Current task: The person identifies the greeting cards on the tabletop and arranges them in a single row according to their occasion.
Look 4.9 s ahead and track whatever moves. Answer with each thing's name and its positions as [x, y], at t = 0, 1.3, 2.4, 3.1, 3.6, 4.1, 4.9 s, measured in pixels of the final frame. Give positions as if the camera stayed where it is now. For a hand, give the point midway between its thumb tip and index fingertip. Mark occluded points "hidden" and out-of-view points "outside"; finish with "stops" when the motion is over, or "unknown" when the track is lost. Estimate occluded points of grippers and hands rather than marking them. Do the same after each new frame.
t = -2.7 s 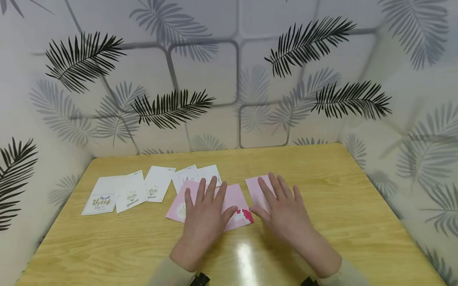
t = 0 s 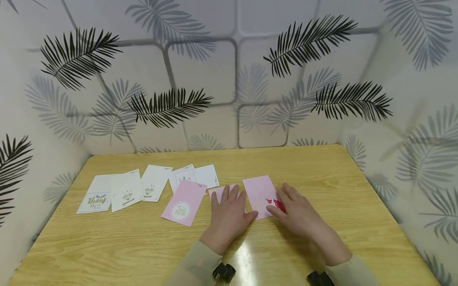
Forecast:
pink unicorn greeting card: [262, 196] [262, 196] [262, 196] [265, 195] [271, 187] [275, 185] [293, 182]
right hand: [270, 194] [271, 197] [273, 189] [275, 187] [280, 181] [286, 178] [302, 177]

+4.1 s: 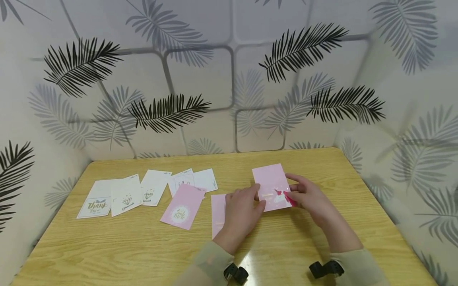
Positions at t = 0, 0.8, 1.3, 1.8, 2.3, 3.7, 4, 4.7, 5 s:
pink unicorn greeting card: [273, 188] [290, 184] [301, 184] [309, 184] [312, 186] [319, 186] stops
left hand: [261, 195] [277, 189] [288, 189] [296, 189] [299, 191] [309, 196] stops
right hand: [283, 181] [299, 179] [310, 181] [318, 180] [320, 181] [327, 182] [328, 182] [327, 186] [326, 186]

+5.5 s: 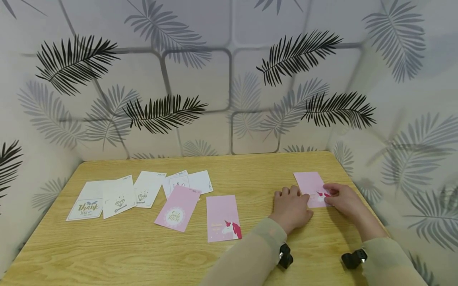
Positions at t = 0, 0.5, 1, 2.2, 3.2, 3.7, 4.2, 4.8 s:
left hand: [306, 199] [305, 199] [304, 196] [257, 184] [218, 188] [214, 192] [215, 197] [215, 199]
right hand: [319, 188] [319, 188] [320, 187] [288, 181] [251, 189] [241, 194] [237, 197] [236, 199]

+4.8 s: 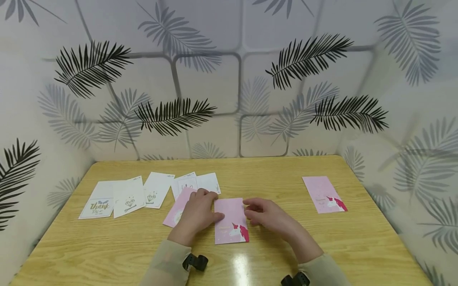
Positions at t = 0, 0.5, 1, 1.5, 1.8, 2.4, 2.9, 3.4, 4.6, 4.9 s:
pink unicorn greeting card: [231, 220] [231, 220] [231, 220] [231, 220] [231, 220] [231, 220] [231, 219] [232, 217] [248, 202] [250, 200]
left hand: [223, 202] [223, 203] [222, 203] [222, 203] [222, 203] [222, 203] [222, 203] [222, 203] [230, 196] [234, 196]
right hand: [244, 202] [244, 203] [243, 204] [243, 206] [243, 206] [245, 202] [247, 199] [244, 202] [258, 192] [260, 190]

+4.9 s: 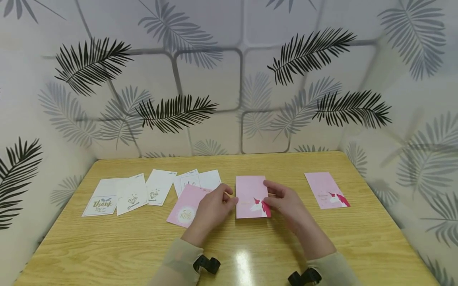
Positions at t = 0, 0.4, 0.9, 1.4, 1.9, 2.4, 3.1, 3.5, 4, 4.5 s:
pink unicorn greeting card: [253, 196] [255, 195] [258, 191] [269, 188] [281, 185] [290, 187] [296, 190] stops
left hand: [236, 193] [240, 194] [243, 192] [255, 191] [269, 190] [277, 190] [285, 192] stops
right hand: [262, 187] [264, 185] [268, 183] [278, 182] [290, 181] [298, 184] [305, 189] [305, 191] [303, 194] [303, 196]

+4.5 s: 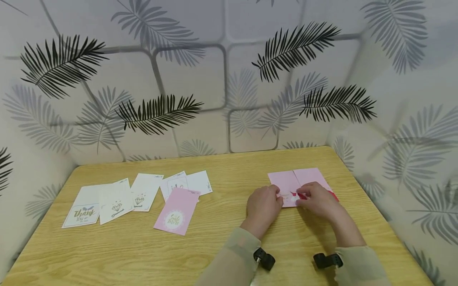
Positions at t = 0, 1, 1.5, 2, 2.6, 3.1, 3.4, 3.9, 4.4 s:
left hand: [276, 191] [276, 192] [276, 192] [275, 192] [275, 190] [252, 184] [234, 183] [201, 185] [181, 187]
right hand: [293, 193] [292, 193] [291, 193] [292, 194] [293, 186] [278, 182] [266, 184] [242, 188] [225, 191]

